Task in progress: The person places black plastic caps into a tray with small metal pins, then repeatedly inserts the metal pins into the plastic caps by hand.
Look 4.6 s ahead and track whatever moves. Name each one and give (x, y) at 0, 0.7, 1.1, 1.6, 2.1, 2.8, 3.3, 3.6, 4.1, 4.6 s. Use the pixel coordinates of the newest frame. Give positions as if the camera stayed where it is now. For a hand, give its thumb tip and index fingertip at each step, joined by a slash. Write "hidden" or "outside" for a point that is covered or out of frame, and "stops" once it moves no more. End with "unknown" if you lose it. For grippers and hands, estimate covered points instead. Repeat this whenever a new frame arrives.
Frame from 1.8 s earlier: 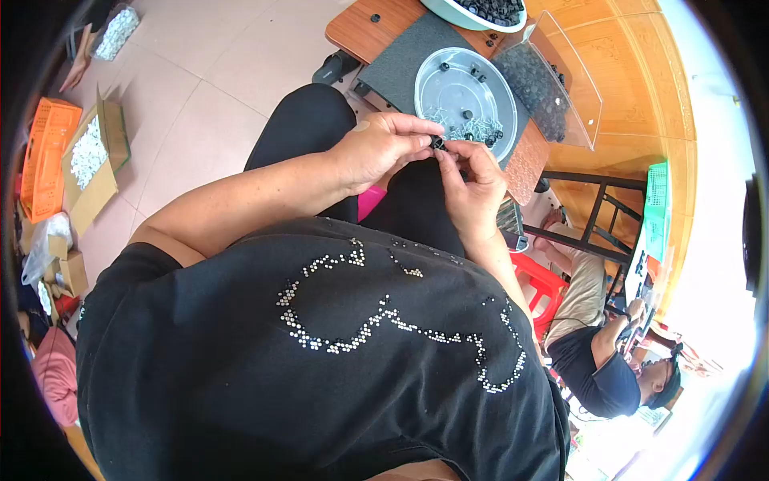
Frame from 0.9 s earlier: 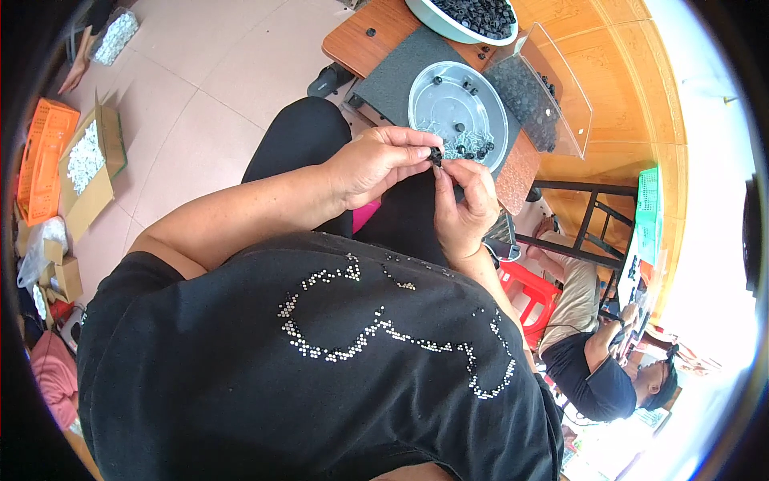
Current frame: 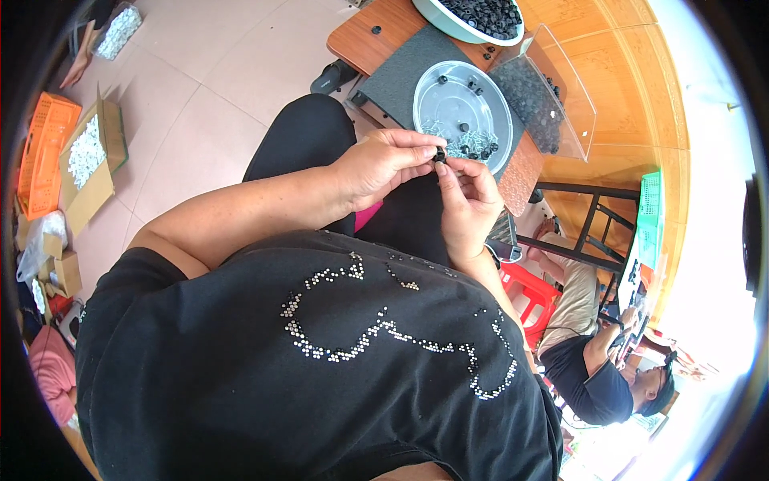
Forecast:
black plastic cap with metal pin: (440, 154) (441, 154) (430, 159) (443, 158) (445, 163) (431, 171) (422, 170) hidden hidden hidden
left hand: (432, 145)/(446, 142) (439, 156)/(453, 146) (426, 157)/(437, 147) (434, 162)/(450, 142) (439, 166)/(455, 155) (428, 171)/(444, 164) (417, 176)/(434, 155) (407, 164)/(418, 146) (403, 158)/(411, 155) (398, 155)/(408, 154)
right hand: (444, 166)/(452, 160) (451, 160)/(458, 148) (434, 166)/(430, 154) (440, 168)/(443, 141) (444, 170)/(450, 147) (436, 175)/(433, 164) (425, 173)/(425, 164) (569, 106)/(568, 103) (487, 151)/(488, 147) (482, 127)/(484, 121)

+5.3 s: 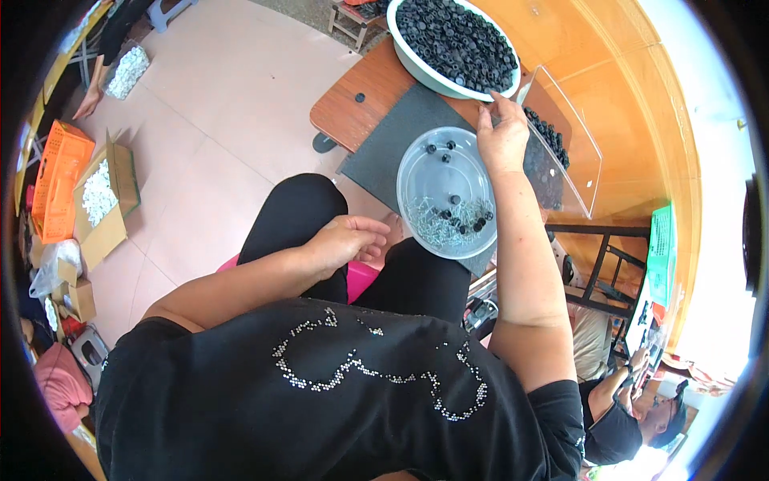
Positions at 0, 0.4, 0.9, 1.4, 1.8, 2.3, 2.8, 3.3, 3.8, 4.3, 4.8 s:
handful of black plastic caps: hidden hidden (456, 49) (488, 57) (483, 121) (442, 163) (442, 163) (442, 163) hidden hidden hidden
handful of black plastic caps: hidden hidden hidden hidden hidden hidden (446, 58) (495, 58) (447, 171) (447, 177) (447, 177)
left hand: (380, 234)/(391, 229) (372, 224)/(382, 222) (371, 212)/(382, 211) (372, 213)/(384, 212) (371, 212)/(383, 208) (371, 214)/(383, 212) (369, 206)/(383, 206) (366, 209)/(381, 209) (369, 206)/(383, 206) (361, 207)/(374, 202) (335, 230)/(347, 222)
right hand: (487, 109)/(496, 94) (450, 70)/(486, 51) (443, 50)/(461, 35) (485, 43)/(488, 36) (477, 119)/(473, 109) (482, 72)/(482, 75) (435, 56)/(450, 37) (495, 33)/(496, 32) (462, 155)/(466, 145) (445, 268)/(438, 263) (412, 281)/(409, 275)

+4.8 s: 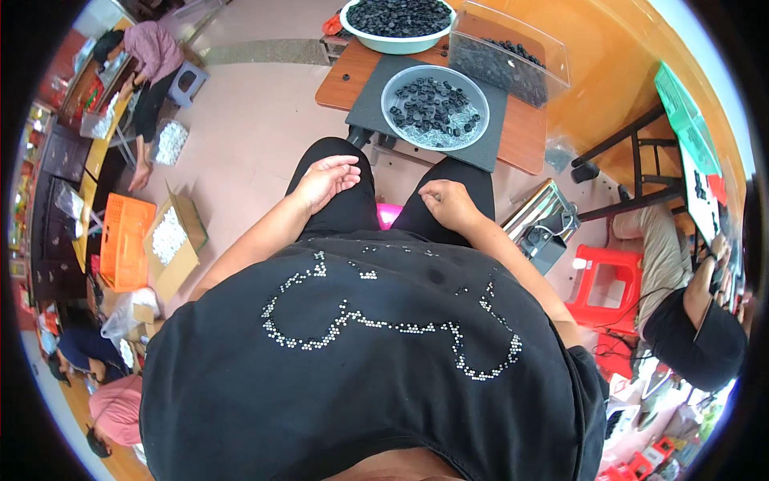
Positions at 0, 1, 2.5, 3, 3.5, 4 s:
black plastic cap: hidden hidden (382, 163) (378, 164) (393, 146) (399, 158)
small metal pin: hidden hidden hidden (454, 118) (402, 148) (401, 158)
left hand: (352, 163)/(362, 157) (443, 148)/(439, 144) (378, 157)/(385, 160) (375, 157)/(379, 158) (385, 136)/(398, 140) (393, 147)/(399, 150)
right hand: (431, 192)/(427, 188) (426, 200)/(421, 195) (456, 128)/(453, 124) (463, 106)/(461, 106) (411, 150)/(408, 146) (410, 152)/(410, 148)

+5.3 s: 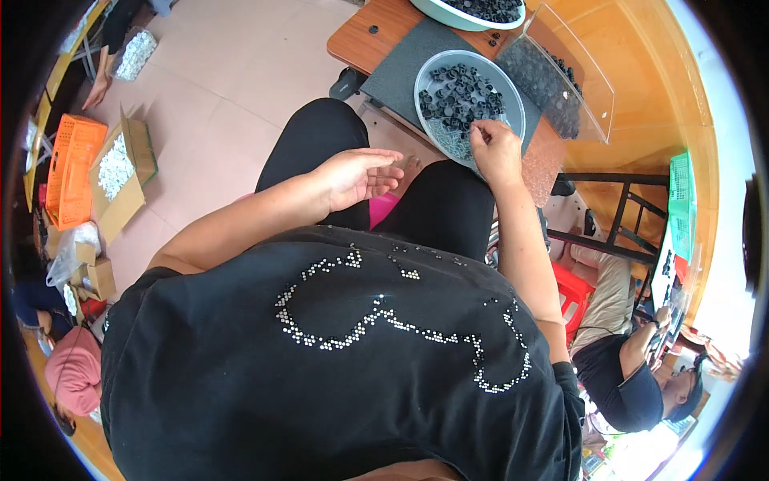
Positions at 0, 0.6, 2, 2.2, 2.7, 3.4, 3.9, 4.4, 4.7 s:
black plastic cap: hidden (437, 135) (439, 167) (431, 168) (424, 165) (425, 167) (427, 165) stops
left hand: (394, 152)/(405, 154) (403, 146)/(415, 147) (407, 147)/(423, 150) (409, 149)/(424, 153) (412, 156)/(427, 152) (413, 156)/(428, 150) (417, 157)/(431, 146) (419, 159)/(434, 149) (420, 167)/(435, 149)
right hand: (478, 128)/(480, 121) (444, 142)/(448, 131) (440, 169)/(441, 154) (433, 170)/(435, 156) (430, 168)/(427, 154) (432, 170)/(436, 164) stops

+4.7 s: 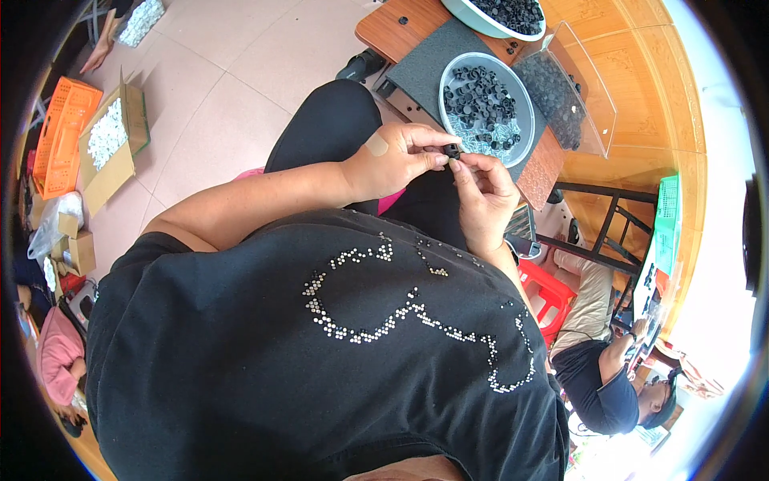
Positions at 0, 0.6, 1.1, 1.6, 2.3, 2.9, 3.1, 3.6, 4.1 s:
left hand: (446, 156)/(461, 140) (449, 151)/(462, 143) (446, 142)/(460, 142) (449, 149)/(460, 144) (450, 153)/(462, 142) (440, 150)/(447, 154) (439, 153)/(447, 157) (429, 160)/(450, 146) (420, 151)/(429, 129)
right hand: (455, 164)/(463, 158) (459, 163)/(469, 155) (458, 161)/(467, 153) (459, 159)/(465, 148) (459, 160)/(466, 152) (444, 158)/(447, 142) (442, 159)/(444, 143) (441, 157)/(448, 137) (496, 128)/(497, 121)

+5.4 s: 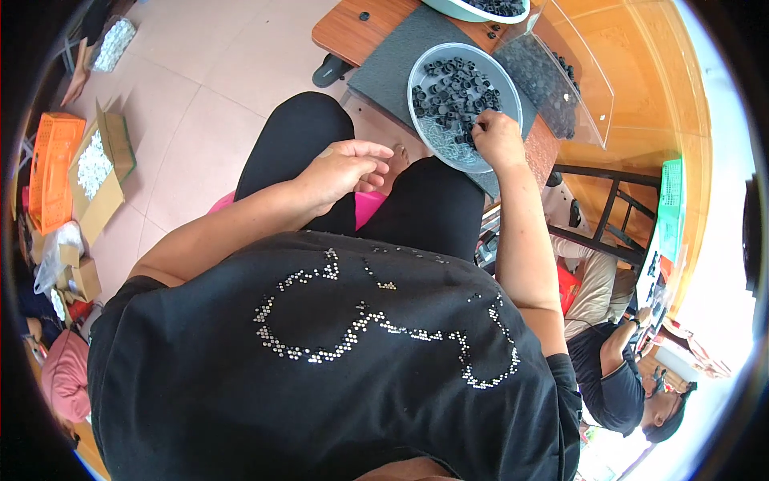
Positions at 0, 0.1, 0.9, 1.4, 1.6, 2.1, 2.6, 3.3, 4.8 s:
black plastic cap: hidden hidden hidden hidden hidden (380, 168) (397, 151) (401, 157) (397, 172)
small metal pin: hidden hidden hidden (457, 124) (467, 126) (441, 138) (408, 153) (409, 160) hidden
left hand: (379, 159)/(392, 153) (379, 159)/(393, 153) (379, 160)/(396, 155) (381, 159)/(396, 155) (381, 160)/(397, 156) (387, 155)/(408, 153) (395, 148)/(410, 144) (402, 163)/(411, 149) (399, 175)/(407, 162)
right hand: (480, 123)/(482, 119) (482, 120)/(485, 117) (452, 120)/(450, 117) (462, 122)/(461, 122) (471, 123)/(468, 123) (399, 158)/(400, 153) (421, 160)/(419, 152) (419, 162)/(417, 155) (411, 167)/(413, 169)

